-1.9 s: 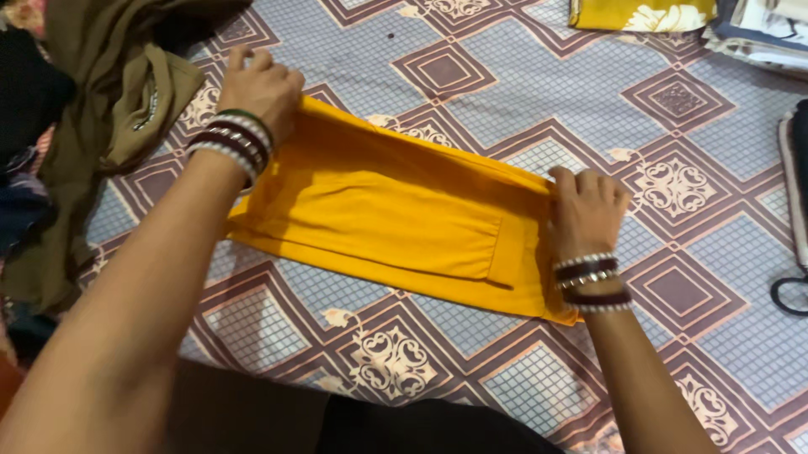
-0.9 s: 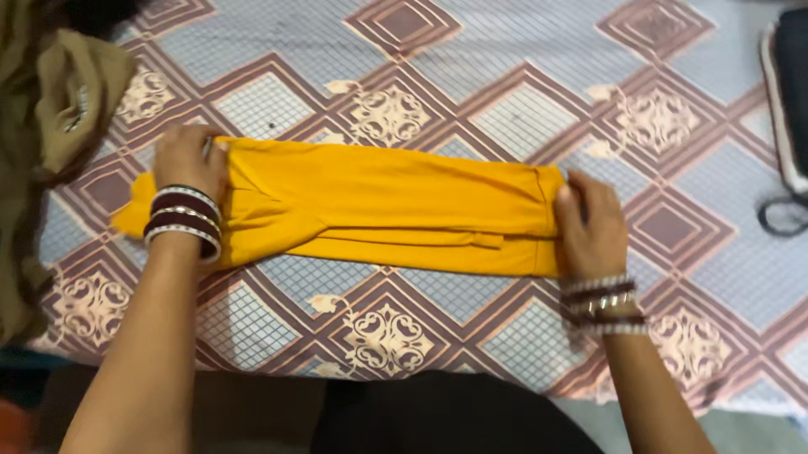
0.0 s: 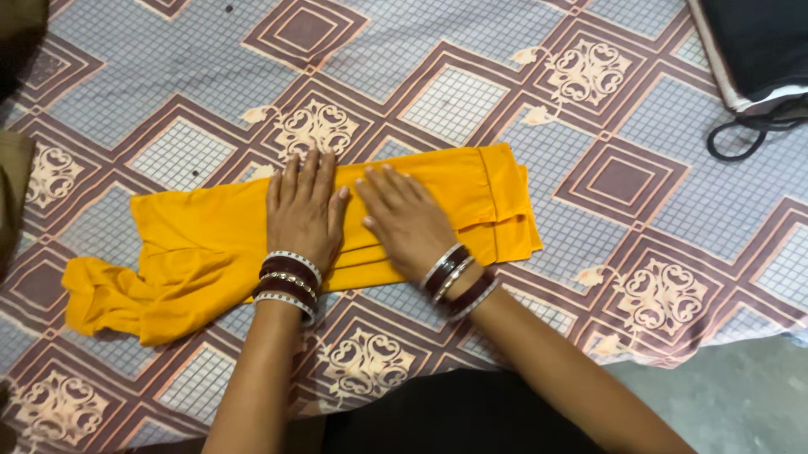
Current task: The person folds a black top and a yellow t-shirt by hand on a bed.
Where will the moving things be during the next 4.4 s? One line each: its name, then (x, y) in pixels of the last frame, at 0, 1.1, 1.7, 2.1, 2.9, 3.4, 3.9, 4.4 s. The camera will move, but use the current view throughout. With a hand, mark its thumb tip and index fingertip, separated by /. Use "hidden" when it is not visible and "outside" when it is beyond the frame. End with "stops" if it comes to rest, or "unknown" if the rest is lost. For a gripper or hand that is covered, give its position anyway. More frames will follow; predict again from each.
yellow t-shirt with cartoon girl print: (347, 227) (316, 253) (258, 252) (290, 253) (302, 251) (271, 252) (303, 244) (309, 242)
left hand: (341, 194)/(325, 153) (145, 205)/(129, 207) (149, 207)/(169, 215) (159, 195)/(165, 206) (155, 194)/(161, 207) (154, 188)/(160, 204) (173, 204)/(172, 198) (208, 238)/(199, 191)
right hand: (364, 215)/(361, 169) (387, 214)/(394, 178) (127, 328)/(108, 315) (399, 288)/(403, 265) (417, 300)/(436, 283) (410, 316)/(409, 306) (437, 284)/(457, 287) (424, 280)/(440, 290)

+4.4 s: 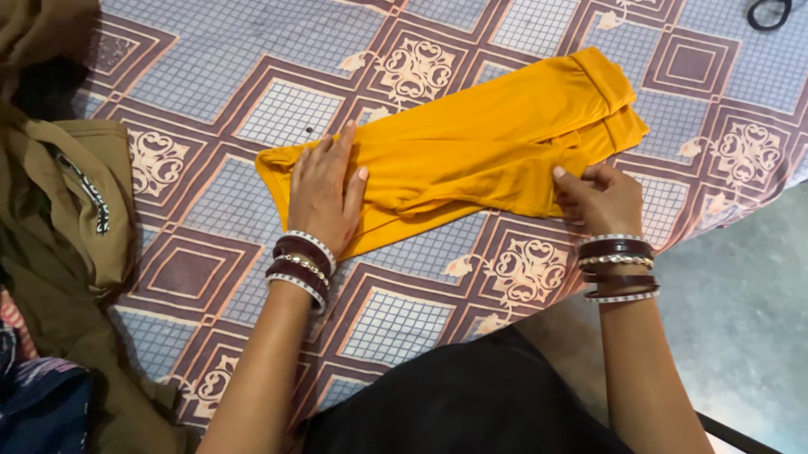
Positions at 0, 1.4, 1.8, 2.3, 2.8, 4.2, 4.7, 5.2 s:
yellow t-shirt with cartoon girl print: (454, 158) (449, 153) (452, 151) (447, 153) (442, 164) (363, 195) (368, 189) (367, 180)
left hand: (363, 171)/(348, 125) (398, 204)/(357, 141) (367, 177)/(363, 145) (399, 192)/(396, 151) (388, 173)/(379, 142) (442, 151)/(425, 117) (298, 167)/(265, 139) (326, 158)/(296, 132)
right hand: (561, 171)/(573, 179) (524, 141)/(554, 94) (438, 222)/(437, 208) (445, 196)/(429, 160) (558, 103)/(619, 75) (449, 141)/(443, 104) (417, 144)/(420, 105) (382, 146)/(395, 102)

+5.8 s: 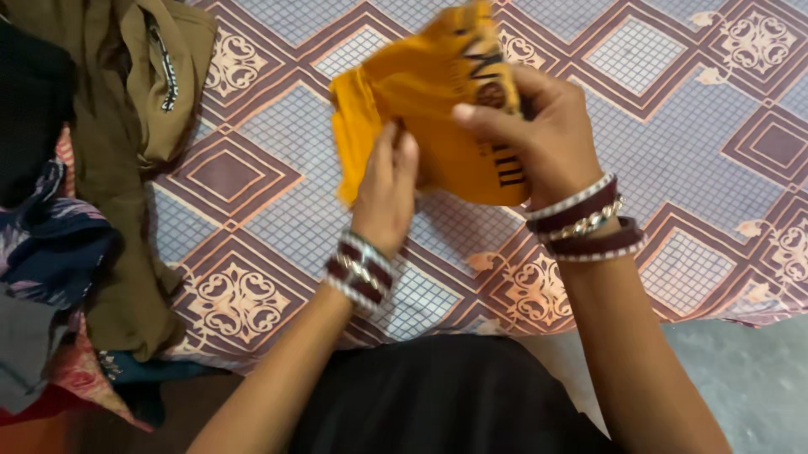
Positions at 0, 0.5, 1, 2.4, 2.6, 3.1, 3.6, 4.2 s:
yellow t-shirt with cartoon girl print: (436, 113) (440, 124) (436, 128) (523, 144) (612, 128) outside outside outside
left hand: (407, 142)/(398, 118) (326, 72)/(339, 65) (448, 125)/(450, 74) (521, 140)/(527, 122) (620, 110)/(617, 83) outside outside outside
right hand: (463, 118)/(470, 98) (452, 219)/(439, 198) (442, 171)/(464, 122) (585, 168)/(572, 132) (696, 136)/(664, 108) (803, 111)/(807, 82) (706, 41)/(713, 9) (699, 0)/outside

